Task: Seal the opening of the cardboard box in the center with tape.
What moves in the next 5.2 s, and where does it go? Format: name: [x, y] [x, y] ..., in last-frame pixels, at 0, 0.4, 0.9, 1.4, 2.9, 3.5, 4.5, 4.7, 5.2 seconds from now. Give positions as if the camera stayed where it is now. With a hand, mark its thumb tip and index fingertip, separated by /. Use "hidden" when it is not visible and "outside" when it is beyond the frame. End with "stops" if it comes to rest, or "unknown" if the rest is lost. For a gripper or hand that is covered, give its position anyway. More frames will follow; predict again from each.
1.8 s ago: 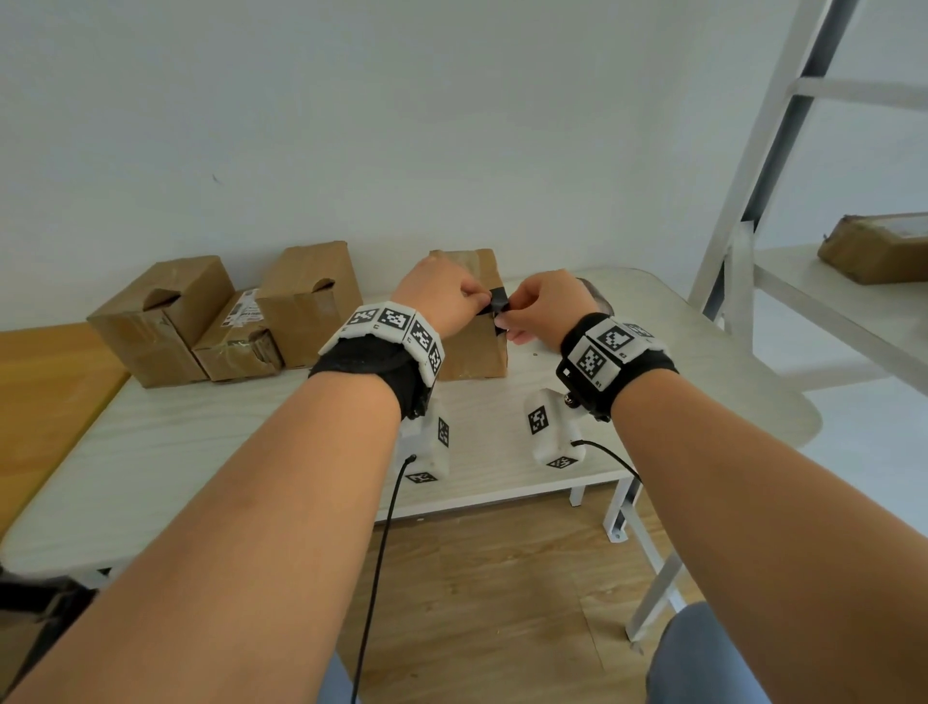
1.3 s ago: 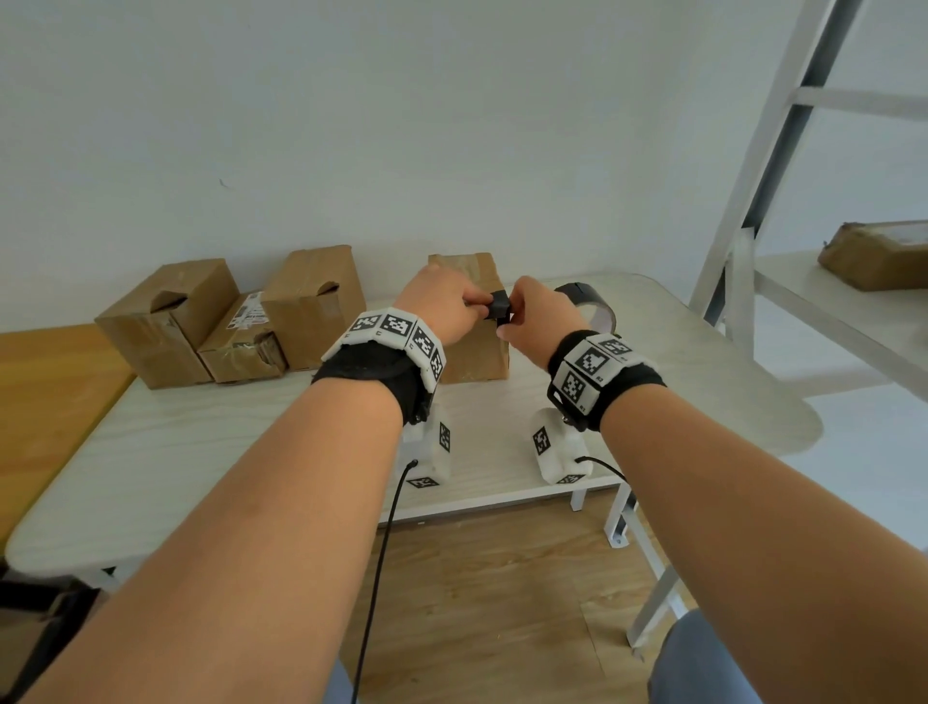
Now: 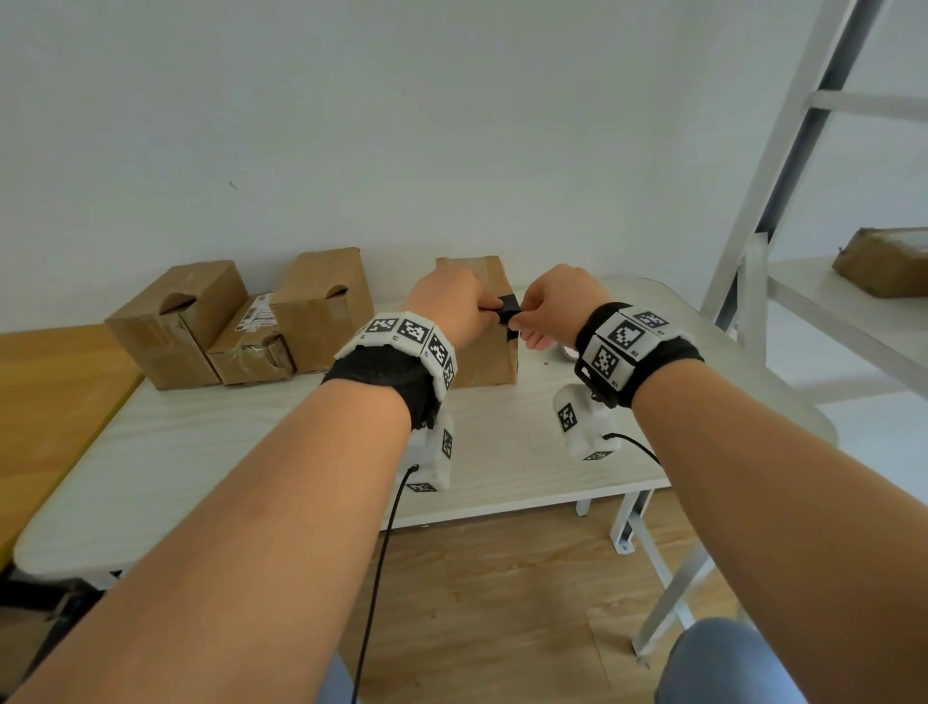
cardboard box with black and clear tape: [481, 324] [482, 323] [472, 321] [468, 324] [471, 320] [588, 169] [660, 279] stops
left hand: [497, 301]/[505, 297] [499, 302]/[503, 299] [459, 302]/[481, 293] [459, 299]/[464, 296] [472, 302]/[443, 327] [575, 186]/[558, 168] [669, 273]/[655, 251] [648, 257]/[644, 227] [466, 252]/[467, 224]
right hand: [514, 318]/[521, 329] [517, 321]/[519, 329] [504, 318]/[509, 325] [485, 296]/[498, 323] [514, 332]/[504, 326] [668, 186]/[644, 203] [713, 282]/[719, 255] [718, 264]/[715, 238] [579, 258]/[569, 227]

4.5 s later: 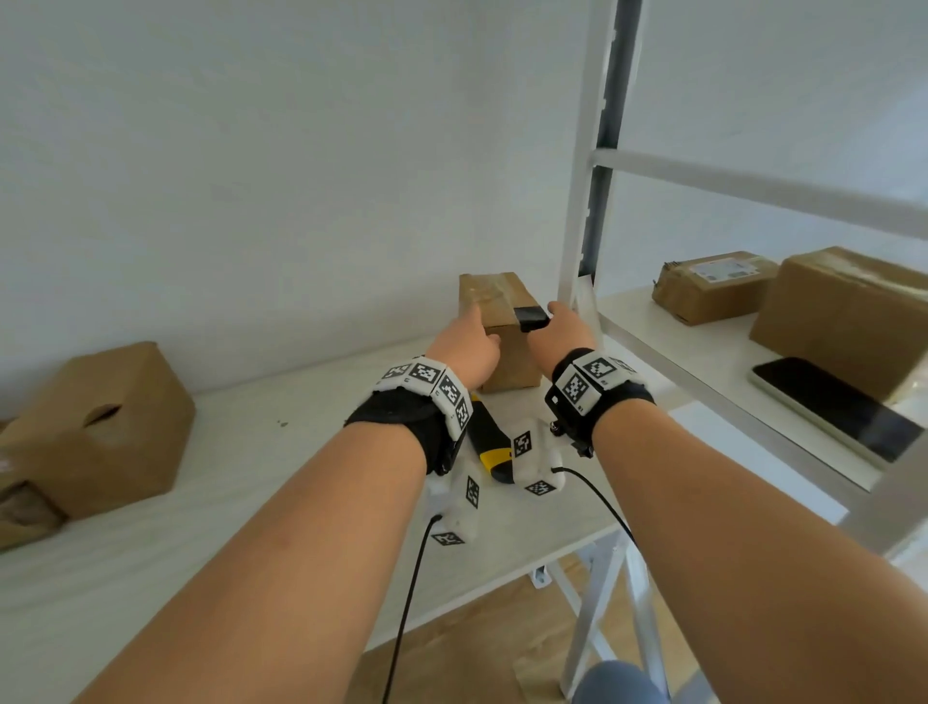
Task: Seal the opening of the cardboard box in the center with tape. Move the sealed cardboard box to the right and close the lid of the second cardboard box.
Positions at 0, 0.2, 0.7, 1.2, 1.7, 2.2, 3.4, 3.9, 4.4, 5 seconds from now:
plain cardboard box with torn corner: [104, 430] [104, 430] [104, 430] [104, 430] [84, 437] [166, 440] [194, 462] [176, 475] [170, 477] [182, 462]
left hand: [496, 334]/[485, 309] [469, 322]/[466, 289] [249, 352]/[257, 314] outside outside/[6, 437] [103, 422]/[103, 423] [189, 412]/[209, 425] [198, 410]/[207, 423] [206, 406]/[211, 418] [281, 405]/[253, 397]
right hand: [541, 336]/[546, 304] [539, 320]/[537, 291] [388, 339]/[379, 303] [166, 413]/[163, 374] [125, 447]/[137, 415] [223, 424]/[229, 415] [252, 422]/[274, 416] [258, 422]/[270, 424] [309, 415]/[258, 398] [409, 382]/[387, 349]

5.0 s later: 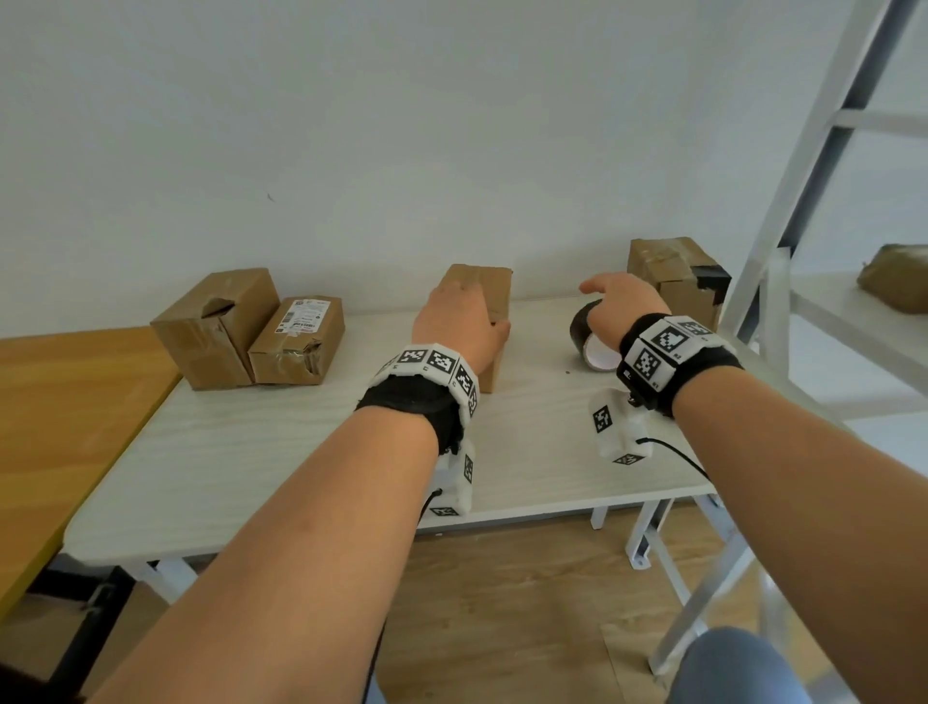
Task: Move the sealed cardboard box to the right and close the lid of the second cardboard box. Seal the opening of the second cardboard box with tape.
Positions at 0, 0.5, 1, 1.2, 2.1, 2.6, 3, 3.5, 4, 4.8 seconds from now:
plain cardboard box with torn corner: [477, 319] [501, 311] [500, 319] [481, 314] stops
roll of black tape: [594, 337] [597, 340] [562, 315] [564, 313] [567, 303] [572, 320] [571, 326] [567, 333] [574, 344] [573, 369]
left hand: [503, 312]/[477, 305] [475, 310]/[471, 322] [479, 291]/[486, 285] [515, 282]/[516, 299] [525, 285]/[535, 275] [544, 306]/[556, 298] [541, 298]/[561, 290] [541, 297]/[546, 299] [543, 309]/[546, 315] [535, 297]/[536, 298]
right hand: [608, 313]/[585, 285] [608, 324]/[597, 305] [556, 329]/[578, 292] [554, 330]/[578, 300] [579, 308]/[569, 289] [589, 328]/[564, 307] [585, 330]/[560, 309] [579, 330]/[553, 308] [581, 329]/[562, 316] [566, 318]/[562, 316]

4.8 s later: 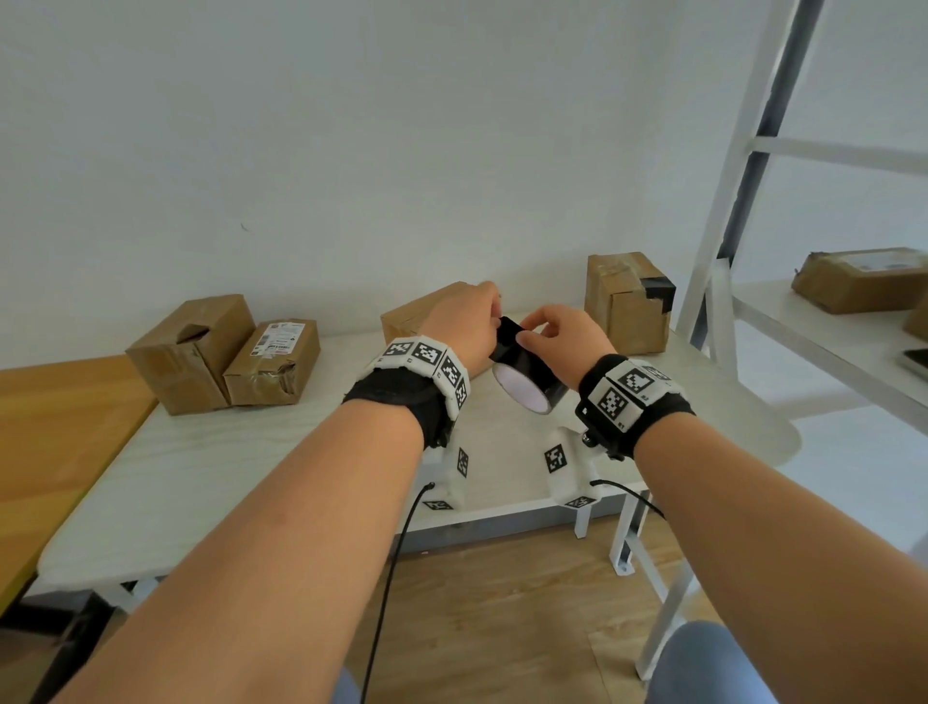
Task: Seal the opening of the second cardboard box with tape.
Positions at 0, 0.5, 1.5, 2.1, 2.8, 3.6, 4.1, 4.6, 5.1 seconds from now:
plain cardboard box with torn corner: [426, 322] [454, 334] [460, 345] [463, 350] [463, 350] [463, 350] [443, 341] stops
roll of black tape: [528, 376] [538, 383] [531, 371] [528, 369] [528, 371] [498, 360] [501, 368] stops
left hand: [493, 311]/[495, 312] [455, 306]/[452, 300] [474, 337]/[441, 313] [489, 303]/[479, 315] [471, 294]/[464, 302] [430, 309]/[430, 318] [437, 326]/[429, 330] [430, 324]/[419, 315] [431, 329]/[420, 318]
right hand: [522, 330]/[520, 328] [536, 331]/[530, 339] [531, 315]/[524, 322] [525, 306]/[525, 313] [508, 322]/[525, 344] [474, 313]/[500, 318] [477, 327]/[498, 330] [484, 330]/[499, 330] [486, 331]/[499, 330]

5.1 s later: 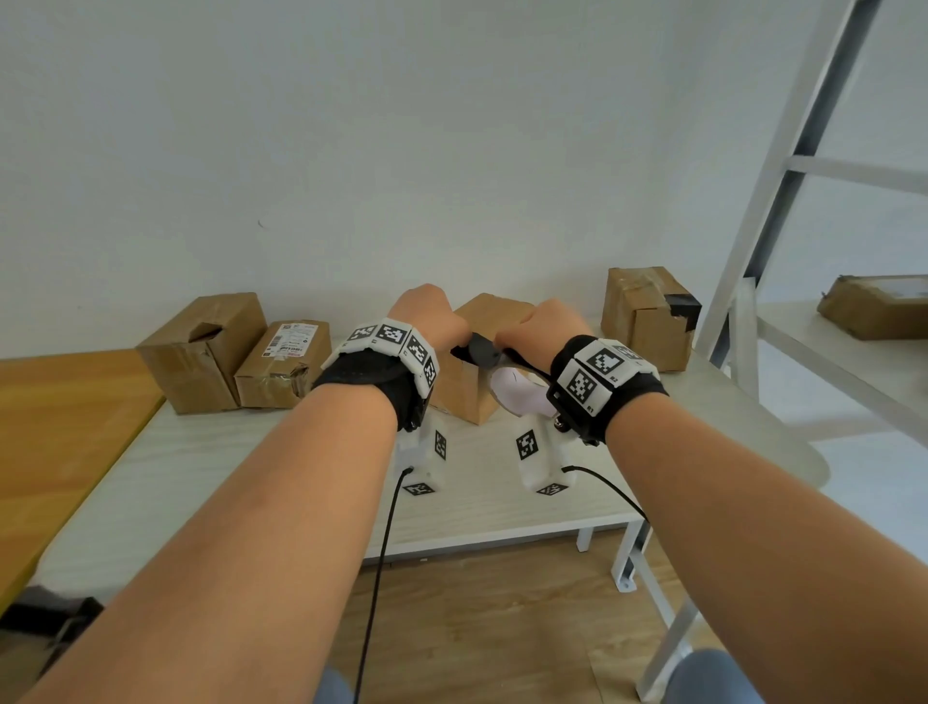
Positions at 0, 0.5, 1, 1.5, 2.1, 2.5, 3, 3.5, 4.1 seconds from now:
roll of black tape: [521, 385] [519, 395] [515, 400] [531, 388] [527, 393] [541, 394] [526, 393] [525, 393] [537, 379]
left hand: [451, 339]/[442, 328] [456, 342]/[447, 341] [463, 332]/[490, 336] [471, 334]/[471, 353] [474, 328]/[466, 352] [474, 331]/[462, 359] [468, 333]/[458, 359] [464, 330]/[472, 333] [490, 330]/[488, 346]
right hand: [510, 344]/[525, 345] [503, 349]/[516, 350] [502, 347]/[518, 352] [502, 345]/[528, 353] [506, 336]/[537, 371] [511, 355]/[535, 365] [492, 363]/[518, 368] [491, 361]/[518, 367] [569, 336]/[567, 349]

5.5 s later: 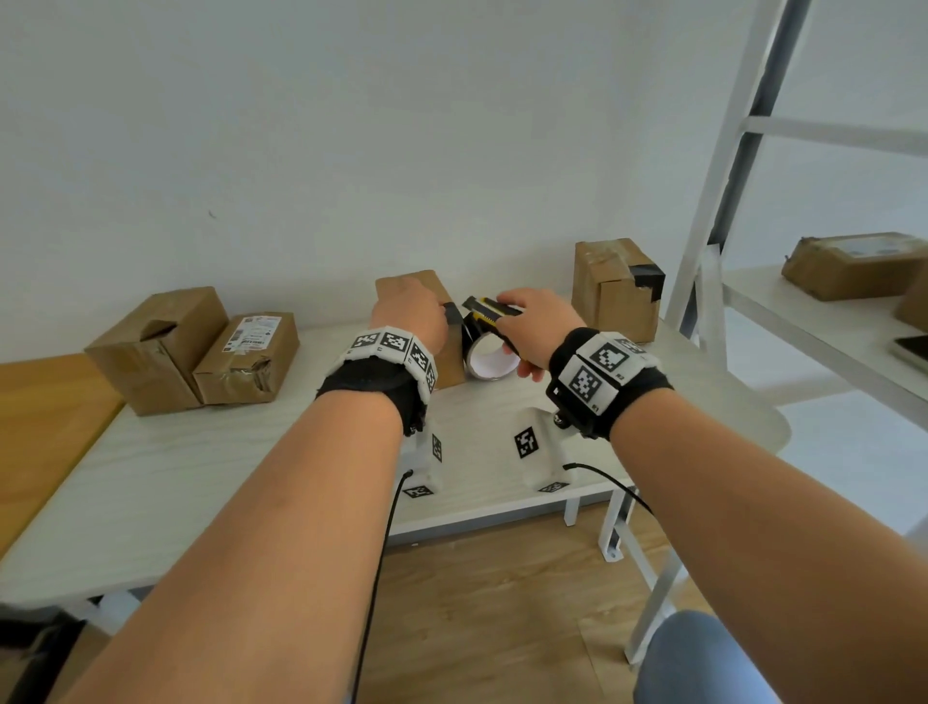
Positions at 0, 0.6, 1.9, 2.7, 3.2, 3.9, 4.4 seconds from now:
roll of black tape: [490, 348] [490, 348] [490, 348] [490, 348] [490, 348] [477, 348] [515, 322]
black and yellow utility knife: [496, 312] [454, 316] [501, 368] [539, 332] [539, 364] [515, 385] [515, 385]
right hand: [509, 319]/[493, 293] [490, 320]/[484, 328] [510, 333]/[504, 336] [548, 319]/[539, 301] [552, 357]/[555, 373] [510, 325]/[500, 306] [538, 311]/[530, 315]

